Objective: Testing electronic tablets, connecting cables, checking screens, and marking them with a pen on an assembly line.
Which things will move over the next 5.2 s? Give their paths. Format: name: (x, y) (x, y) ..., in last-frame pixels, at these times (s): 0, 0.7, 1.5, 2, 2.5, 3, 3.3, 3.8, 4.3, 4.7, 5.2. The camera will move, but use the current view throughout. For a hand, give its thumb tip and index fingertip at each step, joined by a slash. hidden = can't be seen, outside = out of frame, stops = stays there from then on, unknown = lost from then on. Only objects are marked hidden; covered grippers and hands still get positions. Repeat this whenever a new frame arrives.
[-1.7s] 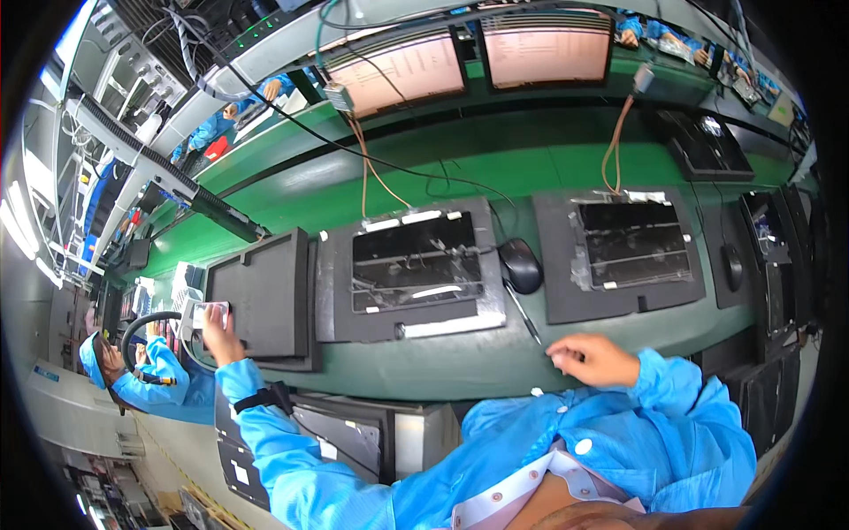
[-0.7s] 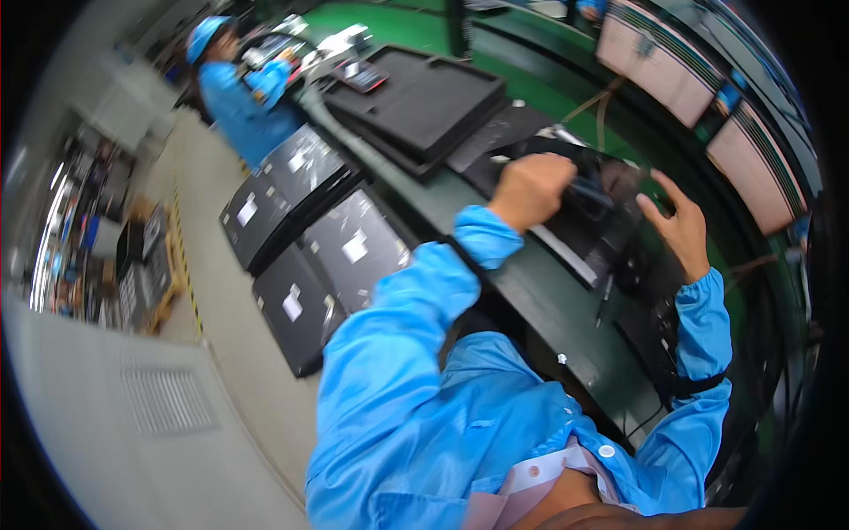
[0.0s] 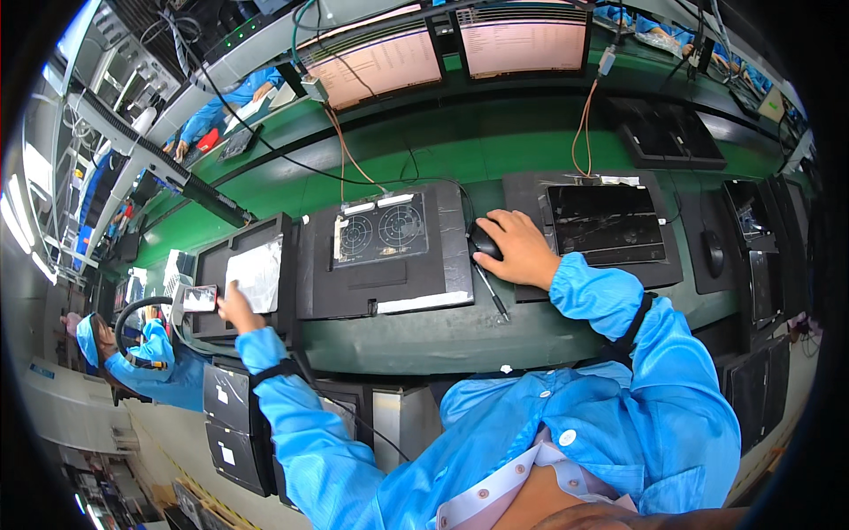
film-wrapped tablet: (690, 134) (690, 134) (690, 134) (690, 134) (690, 134) (690, 134) (690, 134) (648, 126) (621, 84) (675, 189) (502, 359)
black computer mouse: (486, 242) (489, 241) (495, 240) (498, 240) (500, 240) (503, 241) (510, 244) stops
left hand: (234, 282)/(227, 290) (430, 317)/(391, 279) (426, 321)/(391, 284) (426, 322)/(393, 285) (428, 323)/(394, 286) (430, 325)/(396, 289) (426, 326)/(395, 286) (506, 332)/(496, 302) (529, 365)/(526, 343) (599, 324)/(597, 302) (480, 369)/(475, 336)
right hand: (483, 256)/(484, 221) (482, 260)/(482, 232) (482, 255)/(494, 225) (484, 257)/(495, 225) (487, 259)/(497, 228) (491, 258)/(501, 228) (519, 232)/(528, 211) (588, 137)/(610, 131) (616, 86)/(624, 81) (679, 138)/(661, 119) (554, 233)/(546, 220)

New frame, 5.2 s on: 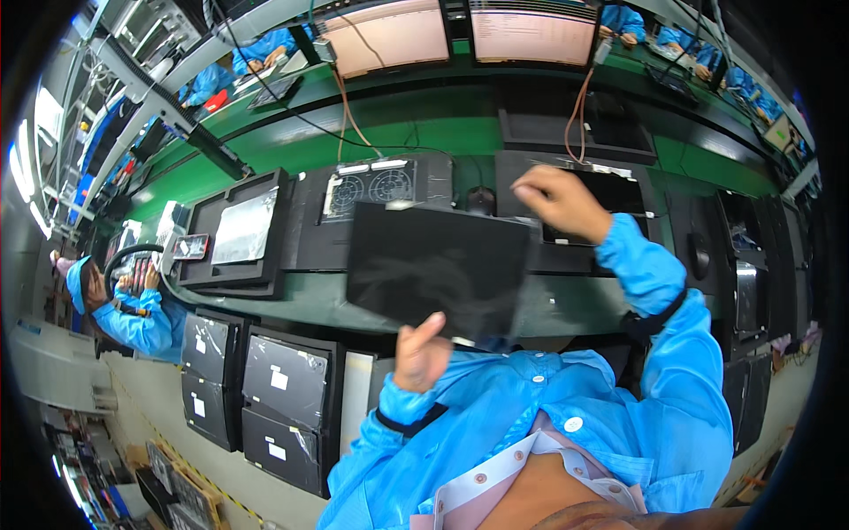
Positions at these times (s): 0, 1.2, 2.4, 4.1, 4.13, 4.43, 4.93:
film-wrapped tablet: (610, 201) (610, 201) (610, 201) (230, 235) (231, 237) (232, 241) (246, 235)
film-wrapped tablet: (440, 274) (351, 281) (380, 216) (353, 218) stops
black cable with black plug: hidden (415, 257) hidden hidden hidden (440, 197) (440, 197)
left hand: (439, 319)/(437, 287) (353, 316)/(352, 297) (360, 246)/(329, 223) (209, 258)/(214, 255) (210, 260)/(215, 256) (213, 262)/(226, 287) (362, 222)/(354, 238)
right hand: (523, 198)/(517, 186) (425, 264)/(423, 252) (438, 235)/(440, 194) (686, 243)/(701, 220) (688, 246)/(702, 223) (691, 260)/(700, 241) (692, 258)/(699, 239)

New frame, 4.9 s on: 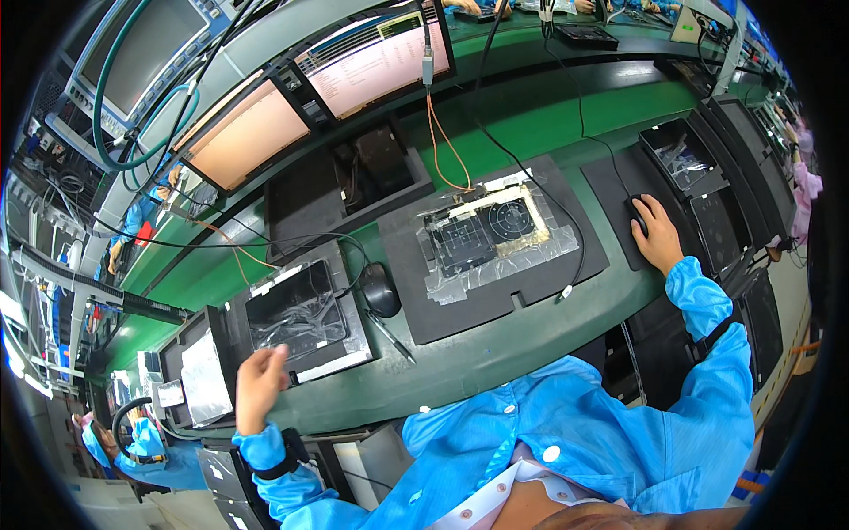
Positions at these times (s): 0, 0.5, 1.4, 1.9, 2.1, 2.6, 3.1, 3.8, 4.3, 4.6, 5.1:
film-wrapped tablet: (370, 167) (370, 167) (327, 173) (325, 197) (409, 280) (419, 310) (403, 312) (501, 240) (501, 232) (497, 237) (482, 248)
black cable with white plug: (566, 291) (566, 291) (566, 291) (566, 291) (563, 295) (532, 293) (470, 292) (581, 211) (566, 203) (565, 205) hidden
left hand: (279, 350)/(283, 360) (344, 334)/(340, 334) (323, 182)/(321, 192) (279, 224)/(285, 221) (358, 307)/(364, 295) (389, 331)/(389, 315) (396, 332)/(394, 314) (533, 250)/(536, 239) (520, 295)/(486, 259) (491, 298)/(440, 244) (492, 292)/(446, 244)
right hand: (637, 223)/(638, 200) (637, 221)/(638, 197) (347, 175)/(362, 177) (558, 235)/(540, 223) (576, 285)/(560, 269) (551, 293)/(544, 286) (488, 301)/(483, 292) (586, 271)/(577, 210) (578, 254)/(565, 201) (581, 253)/(563, 203) (563, 249)/(548, 207)

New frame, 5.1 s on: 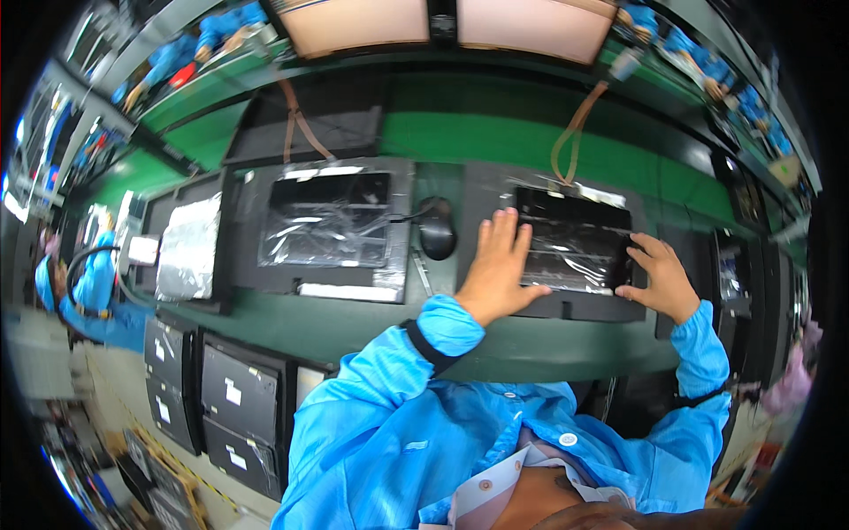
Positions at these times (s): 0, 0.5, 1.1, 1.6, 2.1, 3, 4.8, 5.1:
film-wrapped tablet: (188, 249) (188, 249) (188, 249) (188, 249) (188, 249) (193, 250) (228, 381) (229, 380)
black foam tray: (309, 119) (290, 127) (461, 105) (517, 133) (428, 389) (236, 416) stops
left hand: (544, 291)/(526, 223) (355, 345)/(342, 333) (290, 388)/(254, 391) (412, 318)/(411, 289) (288, 373)/(285, 311) (207, 368)/(223, 347) (233, 479)/(231, 474) (226, 474)/(210, 473)
right hand: (620, 287)/(626, 243) (362, 112)/(385, 117) (542, 57)/(537, 57) (586, 179)/(638, 140) (729, 389)/(771, 285) (204, 244)/(218, 245) (231, 385)/(248, 392) (292, 376)/(312, 364)

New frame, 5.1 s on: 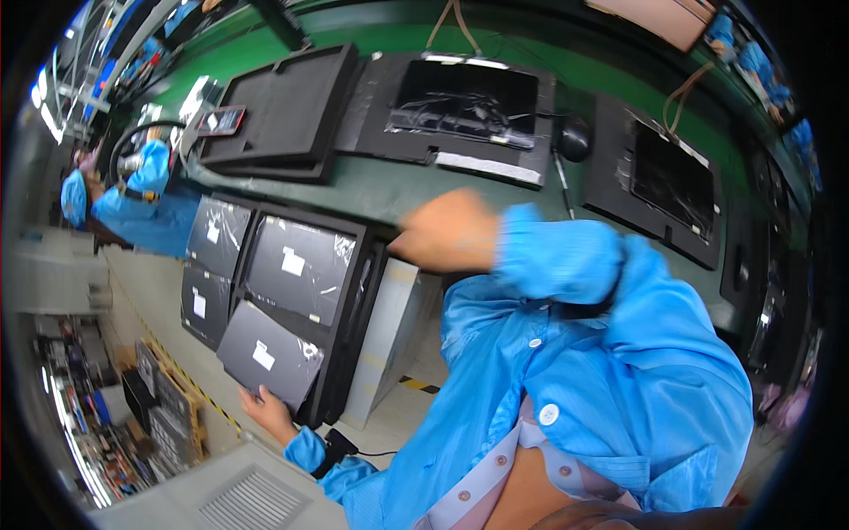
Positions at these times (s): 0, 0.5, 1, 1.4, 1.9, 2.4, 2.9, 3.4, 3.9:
black foam tray holding tablets: hidden hidden hidden hidden hidden hidden (779, 178) (743, 156) (771, 168)
black marker pen: (564, 185) (559, 167) (300, 215) (303, 213) (277, 308) (455, 162) (559, 175) stops
left hand: (261, 383)/(241, 381) (335, 367)/(300, 356) (330, 371)/(292, 363) (337, 372)/(293, 360) (344, 372)/(301, 361) (327, 368)/(292, 367) (554, 251)/(563, 239) (554, 241)/(560, 239) (550, 235)/(549, 236)
right hand: (404, 250)/(425, 243) (553, 175)/(566, 184) (284, 231)/(293, 232) (284, 226)/(289, 228) (268, 325)/(273, 325) (451, 206)/(472, 204) (713, 158)/(713, 160) (751, 168)/(745, 177) (774, 176)/(766, 171)

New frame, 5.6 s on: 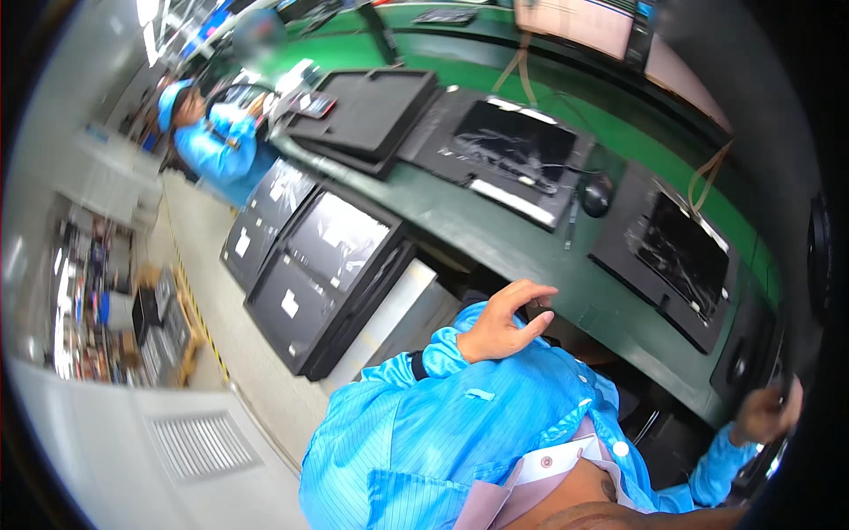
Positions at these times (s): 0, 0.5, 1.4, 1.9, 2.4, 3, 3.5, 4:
film-wrapped tablet: (515, 144) (515, 144) (515, 144) (493, 138) (296, 200) (323, 234) (350, 215) (350, 215)
black foam tray: (776, 172) (311, 278) (321, 259) stops
black cable with black plug: hidden hidden (567, 174) (580, 142) (539, 153) (488, 169) stops
left hand: (544, 319)/(551, 289) (326, 320)/(362, 307) (509, 199)/(508, 155) (491, 153)/(504, 131) (276, 202)/(273, 196) (299, 235)/(306, 231) (463, 255)/(460, 232) (509, 241)/(513, 214)
right hand: (769, 355)/(781, 353) (402, 258)/(374, 250) (574, 178)/(578, 170) (563, 146)/(570, 137) (596, 162)/(605, 151) (582, 195)/(598, 174) stops

